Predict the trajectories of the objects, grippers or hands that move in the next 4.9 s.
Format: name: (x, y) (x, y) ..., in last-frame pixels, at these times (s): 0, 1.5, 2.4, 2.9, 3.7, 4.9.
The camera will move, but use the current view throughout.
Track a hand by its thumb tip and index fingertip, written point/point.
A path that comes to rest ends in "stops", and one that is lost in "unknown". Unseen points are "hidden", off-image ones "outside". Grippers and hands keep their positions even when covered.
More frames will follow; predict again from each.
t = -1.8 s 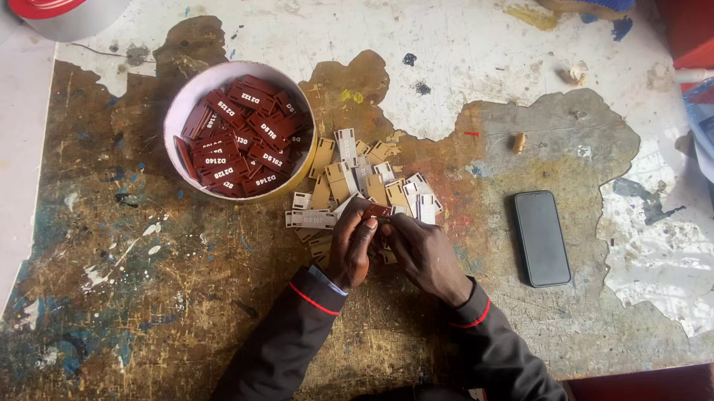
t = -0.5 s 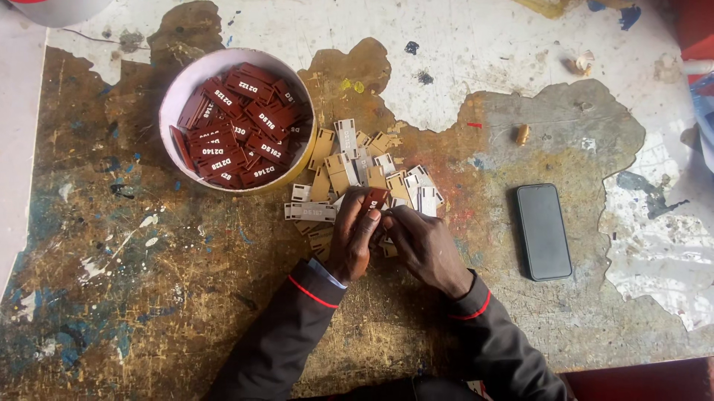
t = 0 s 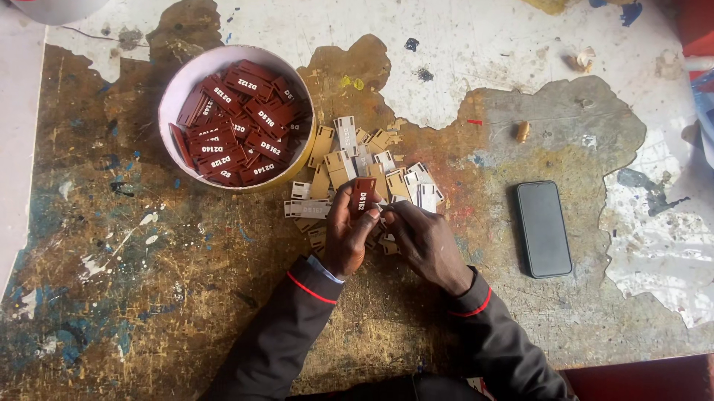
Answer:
dark red tag marked D5 152: (361, 198) (353, 192) (365, 192) (367, 197) (372, 198) (381, 208)
teal utility knife: (399, 217) (401, 215) (407, 214) (406, 217) (407, 227) (414, 237)
left hand: (372, 210)/(368, 185) (339, 189)/(369, 174) (369, 196)/(348, 157) (370, 204)/(353, 175) (376, 208)/(358, 187) (380, 223)/(362, 210)
right hand: (391, 216)/(385, 219) (403, 203)/(392, 212) (396, 209)/(395, 210) (389, 216)/(387, 216) (385, 215)/(392, 212) (390, 222)/(393, 226)

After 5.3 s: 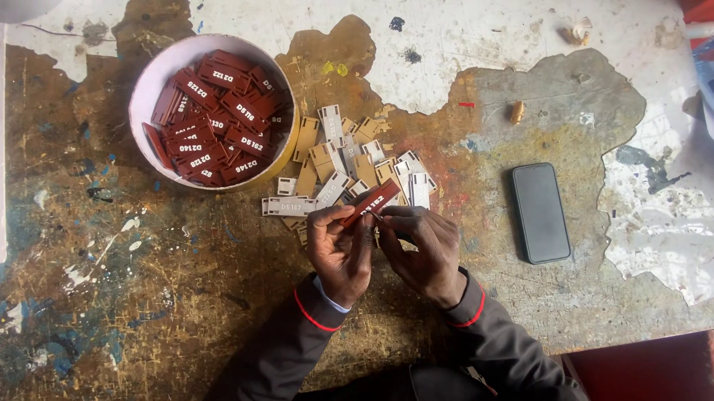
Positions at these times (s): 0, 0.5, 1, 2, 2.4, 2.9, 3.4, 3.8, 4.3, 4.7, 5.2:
right hand: (381, 219)/(384, 226) (382, 219)/(386, 227) (380, 219)/(387, 227) (380, 222)/(387, 228) (379, 220)/(388, 228) (376, 219)/(387, 227) (378, 220)/(388, 228) (386, 219)/(392, 220) (376, 225)/(382, 212) (380, 221)/(374, 223) (374, 221)/(368, 220)

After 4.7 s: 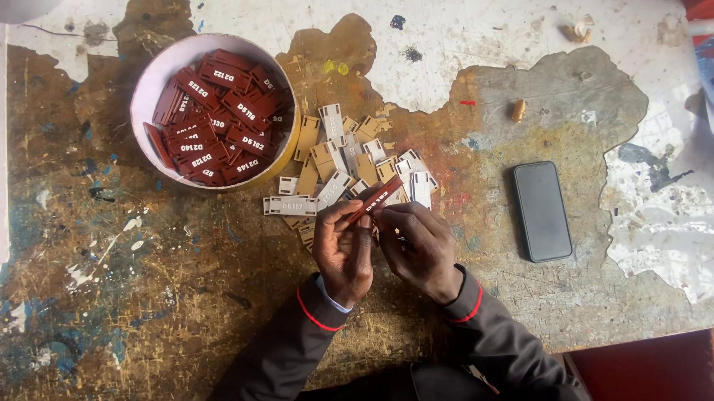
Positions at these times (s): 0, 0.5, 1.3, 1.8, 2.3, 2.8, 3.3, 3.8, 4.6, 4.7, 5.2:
dark red tag marked D5 152: (374, 199) (371, 198) (355, 195) (349, 186) (353, 190) (381, 200) (380, 154) (378, 162) (382, 170) stops
teal utility knife: (406, 236) (404, 237) (401, 239) (395, 244) (408, 236) (423, 225) (428, 189) (420, 192) stops
left hand: (369, 214)/(361, 199) (365, 216)/(357, 201) (353, 203)/(340, 193) (344, 204)/(336, 187) (351, 205)/(342, 189) (372, 214)/(362, 195) (368, 174)/(354, 145) (363, 179)/(351, 159) (365, 184)/(357, 170) stops
right hand: (381, 219)/(375, 221) (375, 219)/(369, 218) (374, 222)/(380, 227) (368, 237)/(371, 232) (393, 225)/(375, 191) (398, 219)/(403, 209) (389, 179)/(407, 175) (389, 181)/(407, 182) (389, 190)/(412, 191) stops

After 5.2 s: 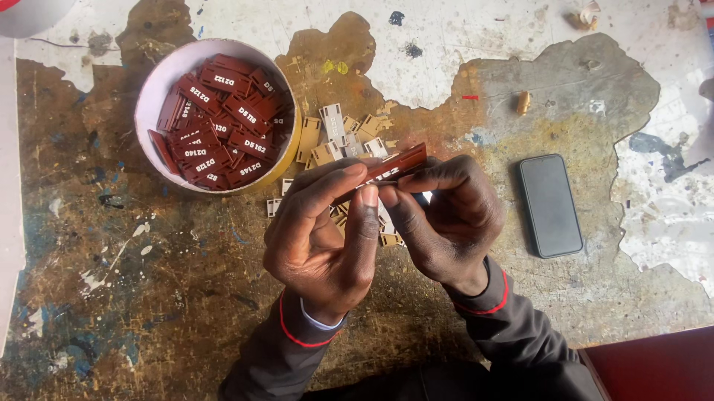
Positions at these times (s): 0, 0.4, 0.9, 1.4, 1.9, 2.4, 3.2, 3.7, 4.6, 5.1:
dark red tag marked D5 152: (380, 175) (382, 170) (384, 173) (386, 179) (368, 159) (352, 156) (333, 154) (308, 143) (348, 163) (350, 163)
teal utility knife: (422, 197) (426, 195) (424, 200) (426, 207) (438, 205) (426, 217) (386, 183) (398, 156) (404, 195) (404, 196)
left hand: (363, 189)/(356, 172) (367, 190)/(354, 166) (360, 188)/(359, 172) (362, 195)/(358, 179) (361, 191)/(338, 153) (354, 190)/(319, 152) (336, 181)/(307, 145) (302, 173)/(290, 159) (329, 199)/(327, 179) (332, 202)/(327, 182)
right hand: (386, 191)/(407, 194) (394, 187)/(415, 189) (390, 193)/(414, 196) (389, 199)/(414, 199) (406, 200)/(425, 183) (382, 202)/(389, 193) (367, 171)/(383, 160) (387, 156)/(387, 110) (354, 207)/(366, 183) (354, 209)/(363, 184)

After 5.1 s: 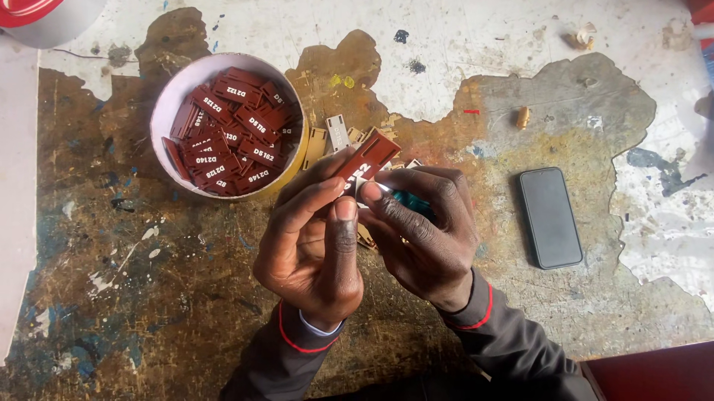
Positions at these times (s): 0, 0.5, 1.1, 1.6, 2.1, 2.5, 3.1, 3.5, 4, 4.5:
dark red tag marked D5 152: (359, 168) (360, 169) (361, 170) (362, 171) (361, 172) (361, 172) (361, 172) (360, 174) (355, 174) (352, 189)
left hand: (342, 204)/(337, 185) (342, 202)/(338, 186) (345, 199)/(341, 183) (342, 198)/(341, 185) (343, 197)/(339, 184) (345, 198)/(341, 184) (344, 199)/(339, 186) (345, 199)/(338, 186) (345, 201)/(335, 185) (342, 204)/(330, 200)
right hand: (361, 212)/(371, 189) (362, 211)/(373, 189) (366, 207)/(376, 188) (366, 210)/(377, 189) (370, 210)/(375, 189) (369, 208)/(374, 189) (369, 209)/(374, 190) (369, 207)/(378, 190) (378, 210)/(395, 184) (393, 218)/(395, 194)

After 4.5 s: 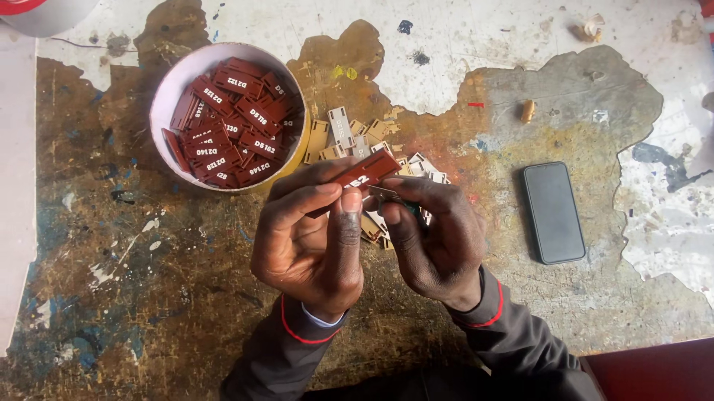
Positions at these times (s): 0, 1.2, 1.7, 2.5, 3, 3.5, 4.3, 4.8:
dark red tag marked D5 152: (356, 180) (358, 183) (353, 162) (374, 173) (360, 167) (376, 161) (346, 165) (354, 163)
teal utility knife: (412, 207) (413, 212) (413, 210) (429, 195) (412, 212) (433, 171) (392, 218) (394, 220)
left hand: (346, 196)/(333, 192) (352, 198)/(336, 191) (355, 197)/(334, 164) (362, 203)/(358, 173) (353, 190)/(345, 167) (366, 190)/(360, 162) (343, 180)/(341, 152) (361, 172)/(354, 147)
right hand: (396, 211)/(399, 187) (392, 212)/(393, 193) (392, 211)/(395, 193) (413, 196)/(423, 183) (445, 180)/(434, 163) (452, 161)/(443, 103) (387, 199)/(378, 203) (392, 183)/(387, 208)

